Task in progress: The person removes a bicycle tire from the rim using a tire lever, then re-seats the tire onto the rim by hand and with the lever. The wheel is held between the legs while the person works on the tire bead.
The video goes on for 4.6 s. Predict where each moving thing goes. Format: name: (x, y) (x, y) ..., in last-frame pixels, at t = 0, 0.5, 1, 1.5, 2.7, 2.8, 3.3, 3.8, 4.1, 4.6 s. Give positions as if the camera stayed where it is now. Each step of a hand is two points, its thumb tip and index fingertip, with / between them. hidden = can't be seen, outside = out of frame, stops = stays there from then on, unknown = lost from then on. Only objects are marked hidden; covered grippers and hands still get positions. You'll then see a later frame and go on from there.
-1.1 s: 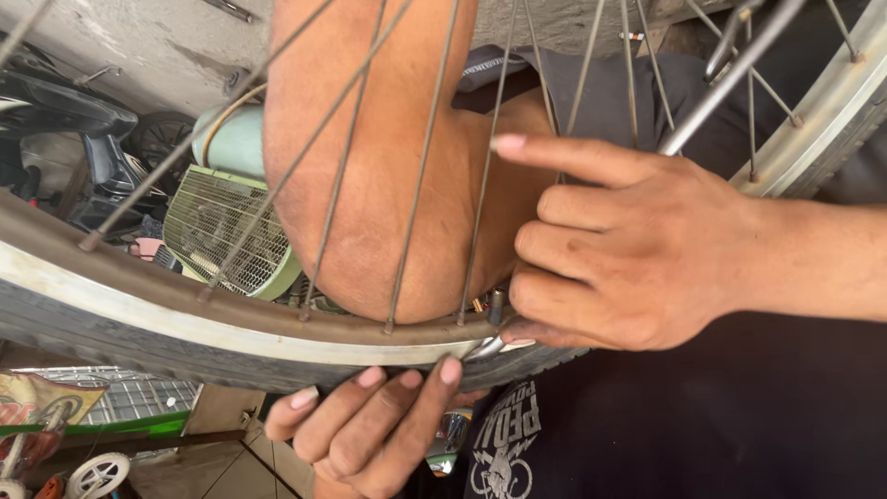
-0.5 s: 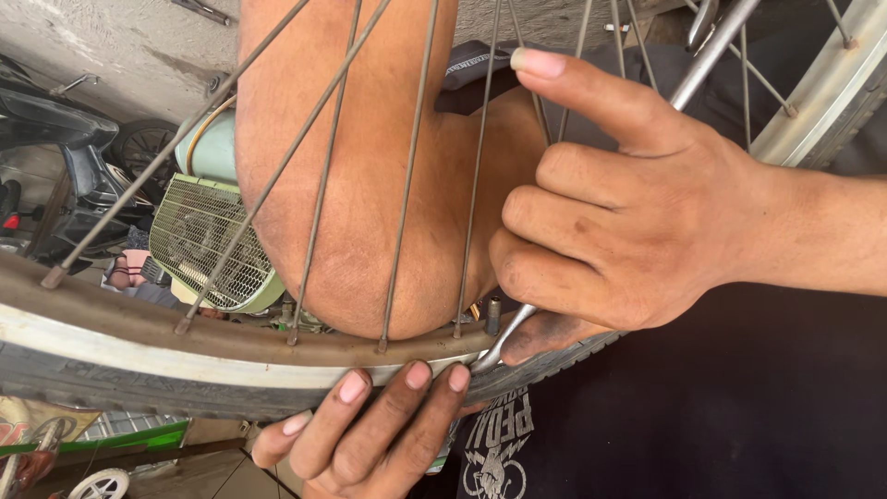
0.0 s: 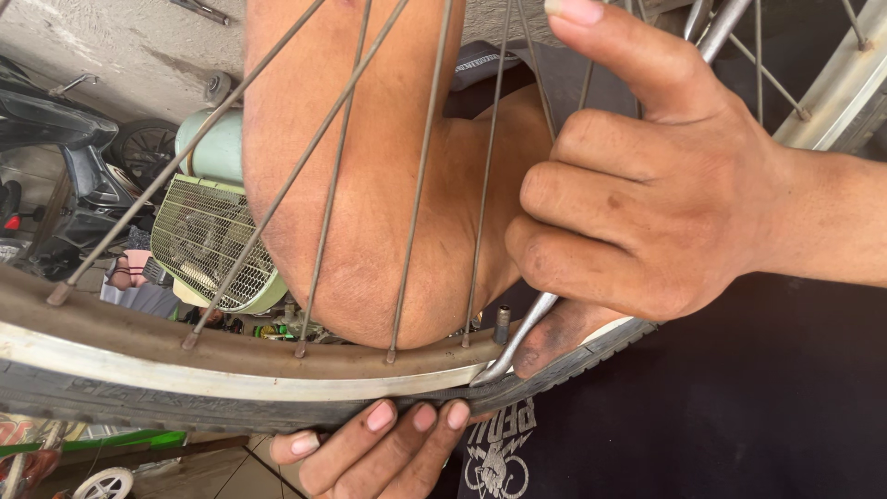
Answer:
bicycle wheel with tire: (413, 377) (416, 379) (417, 383) (417, 384) (416, 371) (416, 362) (408, 305) (410, 287) (414, 279) (403, 261)
metal tire lever: (644, 150) (647, 152) (648, 154) (647, 155) (700, 300) (722, 323) (747, 340) (670, 338) (645, 388) (632, 379)
left hand: (453, 418)/(459, 421) (454, 417)/(454, 423) (457, 415)/(455, 423) (456, 423)/(458, 422) (457, 392)/(471, 405) (470, 384)/(481, 401) (430, 340)/(432, 340) (410, 328)/(421, 314) (411, 312)/(427, 304) (438, 250)/(432, 240)
right hand: (517, 269)/(557, 213) (518, 280)/(559, 214) (522, 278)/(562, 214) (523, 307)/(566, 215) (567, 337)/(602, 270) (586, 373)/(625, 300) (678, 343)/(656, 296) (669, 330)/(567, 303) (642, 360)/(557, 324) (608, 342)/(558, 285)

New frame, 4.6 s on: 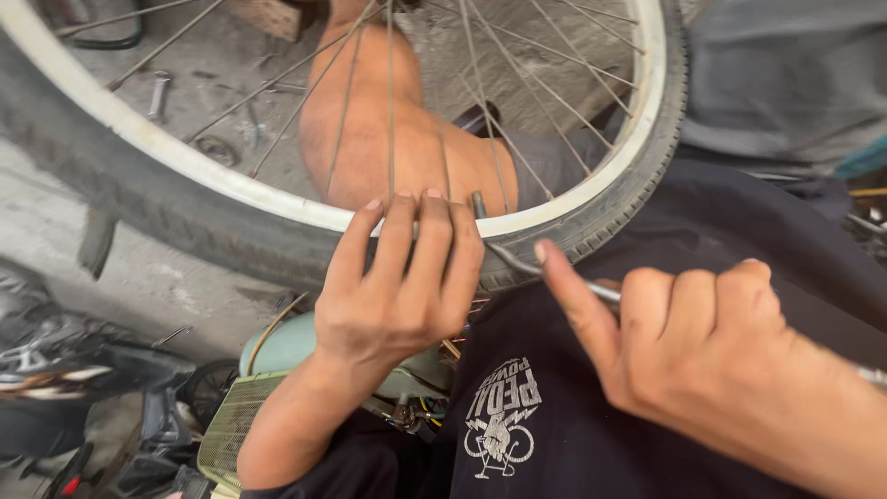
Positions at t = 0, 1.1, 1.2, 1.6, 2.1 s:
bicycle wheel with tire: (430, 226) (449, 253) (450, 252) (455, 262) (446, 249)
metal tire lever: (672, 316) (615, 172) (611, 153) (591, 149) (570, 149)
left hand: (454, 214)/(446, 200) (470, 242)/(427, 248) (471, 247)/(435, 237) (491, 250)/(466, 250) (488, 237)/(445, 226)
right hand: (634, 294)/(563, 246) (555, 214)/(545, 151) (553, 200)/(545, 137) (545, 182)/(542, 126) (528, 168)/(523, 123)

